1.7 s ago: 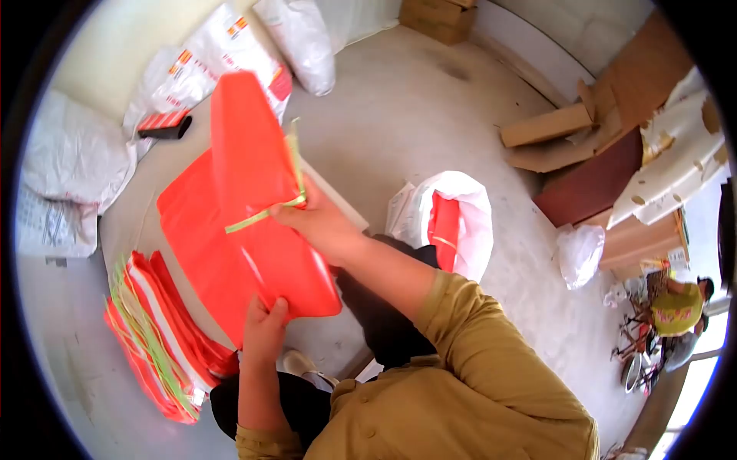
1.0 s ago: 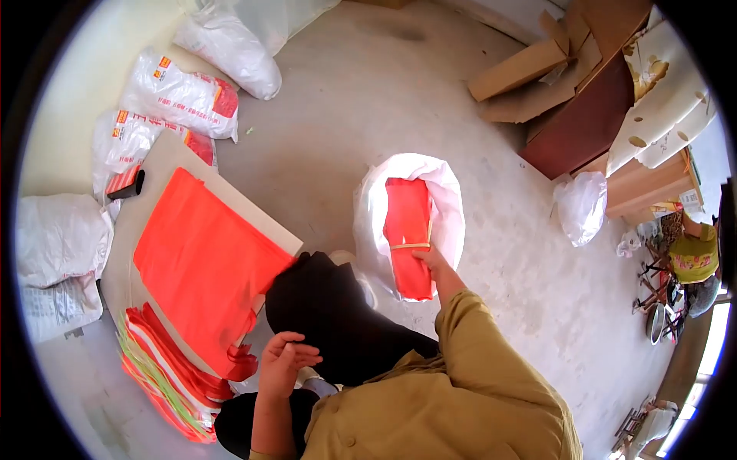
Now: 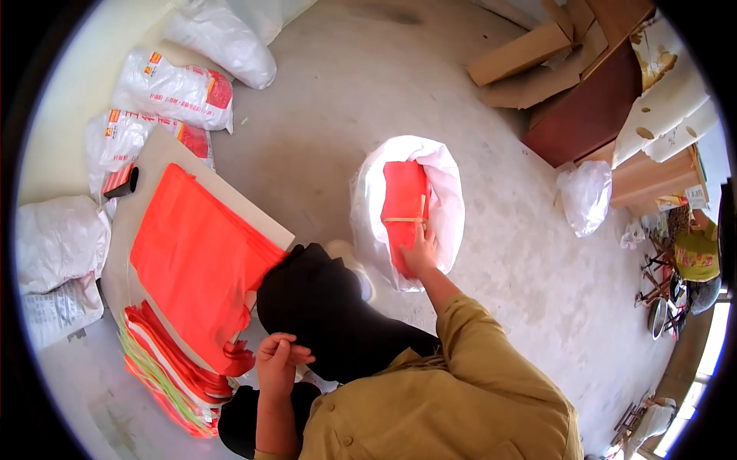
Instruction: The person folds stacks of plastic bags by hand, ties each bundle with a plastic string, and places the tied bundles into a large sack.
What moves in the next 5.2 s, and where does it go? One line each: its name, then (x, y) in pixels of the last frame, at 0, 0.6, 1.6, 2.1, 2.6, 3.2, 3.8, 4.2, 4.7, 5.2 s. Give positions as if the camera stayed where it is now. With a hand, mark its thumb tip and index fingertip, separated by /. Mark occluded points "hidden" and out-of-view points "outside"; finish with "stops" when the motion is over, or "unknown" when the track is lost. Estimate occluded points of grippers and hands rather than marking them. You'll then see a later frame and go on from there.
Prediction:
tied bundle of red plastic bags: (405, 216) (401, 202) (403, 211) (404, 214) (405, 203) (343, 203) stops
left hand: (281, 339)/(290, 337) (279, 343)/(289, 342) (282, 342)/(291, 340) (282, 340)/(291, 341) (283, 343)/(291, 344) (298, 334)/(307, 327) (200, 349)/(198, 342) (195, 335)/(181, 323) (195, 332)/(183, 322) (195, 346)/(184, 335)
right hand: (404, 245)/(420, 217) (364, 230)/(368, 231) (387, 263)/(390, 264) (395, 272)/(396, 271) (391, 252)/(385, 219) (367, 193)/(361, 174) (221, 287)/(204, 271) (205, 266)/(190, 251) (223, 301)/(208, 298) (230, 306)/(214, 306)

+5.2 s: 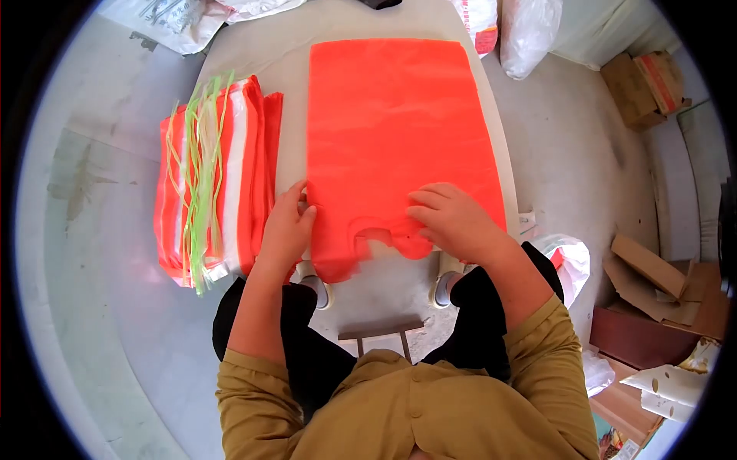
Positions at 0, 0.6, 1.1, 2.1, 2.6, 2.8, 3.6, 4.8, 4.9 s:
left hand: (312, 207)/(306, 181) (365, 228)/(364, 201) (389, 218)/(393, 208) (358, 210)/(360, 181) (328, 226)/(330, 191) (327, 230)/(317, 192) (308, 244)/(309, 238) (338, 192)/(345, 171) (346, 193)/(356, 173)
right hand: (427, 230)/(416, 213) (425, 241)/(420, 232) (422, 223)/(418, 206) (422, 191)/(423, 192) (421, 193)/(422, 193) (420, 194)/(423, 193) (421, 236)/(409, 229) (416, 245)/(407, 238) (416, 243)/(406, 236)

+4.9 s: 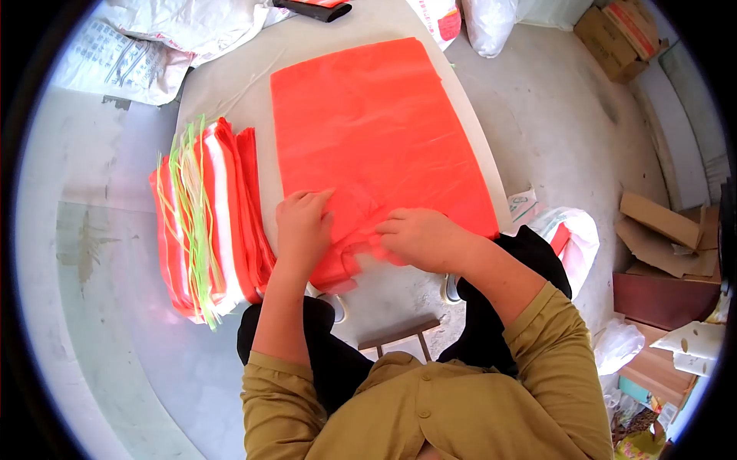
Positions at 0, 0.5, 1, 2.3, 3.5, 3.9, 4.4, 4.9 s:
left hand: (325, 213)/(330, 192) (362, 220)/(366, 202) (373, 216)/(373, 209) (370, 210)/(371, 210) (373, 230)/(376, 222) (372, 232)/(378, 223) (380, 216)/(374, 209) (373, 212)/(375, 197)
right hand: (401, 249)/(390, 244) (396, 218)/(395, 213) (416, 177)/(412, 170) (475, 205)/(467, 176) (397, 184)/(405, 185) (395, 188)/(400, 180) (402, 202)/(398, 193) (406, 218)/(389, 207)

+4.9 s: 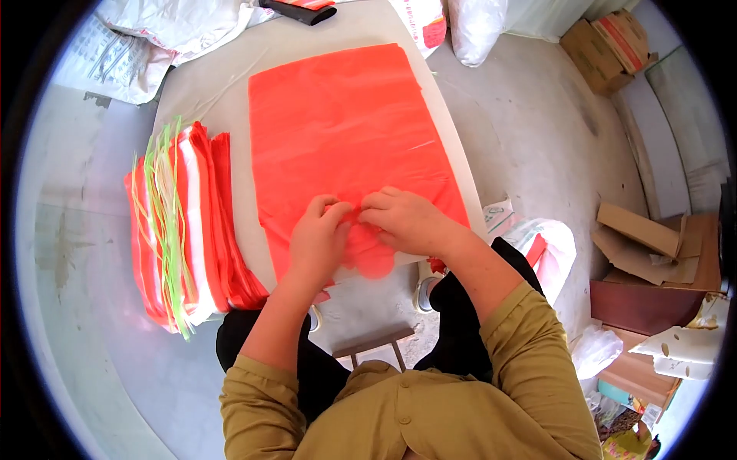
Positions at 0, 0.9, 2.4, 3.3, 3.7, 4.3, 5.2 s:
batch of red plastic bags: (347, 147) (341, 148) (342, 173) (349, 177) (348, 177) (345, 180) (352, 196)
left hand: (345, 224)/(347, 209) (336, 230)/(346, 208) (295, 231)/(290, 242) (288, 222)/(291, 230) (282, 231)/(277, 220) (292, 253)/(303, 220) (269, 243)/(270, 232)
right hand: (379, 231)/(362, 220) (379, 222)/(361, 209) (378, 197)/(391, 195) (382, 239)/(360, 203) (378, 241)/(359, 199) (391, 229)/(363, 197) (447, 195)/(438, 186)

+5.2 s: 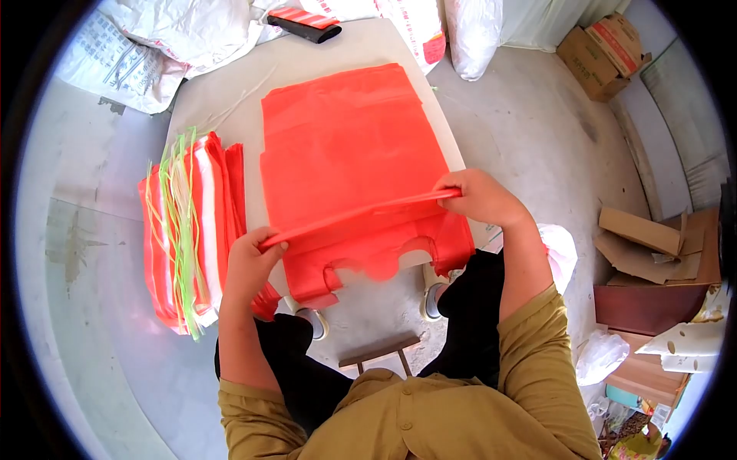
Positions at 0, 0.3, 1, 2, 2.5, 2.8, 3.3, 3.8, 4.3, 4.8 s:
left hand: (281, 245)/(282, 236) (275, 213)/(264, 195) (274, 219)/(260, 198) (276, 225)/(265, 204) (279, 218)/(273, 203) (286, 223)/(273, 204) (296, 245)/(285, 213) (283, 239)/(294, 210) (305, 231)/(318, 205) (302, 239)/(312, 211)
right hand: (447, 200)/(438, 191) (436, 164)/(438, 150) (442, 169)/(443, 151) (441, 177)/(442, 156) (390, 214)/(380, 182) (379, 225)/(369, 184) (373, 228)/(363, 187) (374, 227)/(364, 185) (374, 226)/(363, 187) (398, 204)/(375, 190)

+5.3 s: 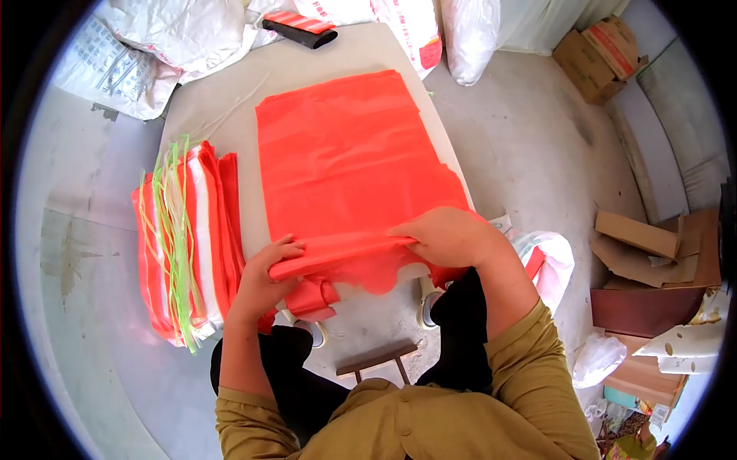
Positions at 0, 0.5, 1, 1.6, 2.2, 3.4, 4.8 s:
batch of red plastic bags: (363, 250) (373, 224) (376, 216) (376, 214) (373, 217) (379, 232) (338, 229)
left hand: (296, 277)/(299, 251) (294, 234)/(293, 228) (290, 226)/(281, 219) (291, 231)/(281, 206) (289, 233)/(276, 211) (354, 242)/(356, 226) (227, 253)/(208, 230)
right hand: (417, 245)/(397, 235) (452, 208)/(452, 189) (456, 185)/(453, 165) (450, 172)/(446, 157) (391, 244)/(376, 199) (406, 243)/(390, 222) (352, 223)/(350, 173)

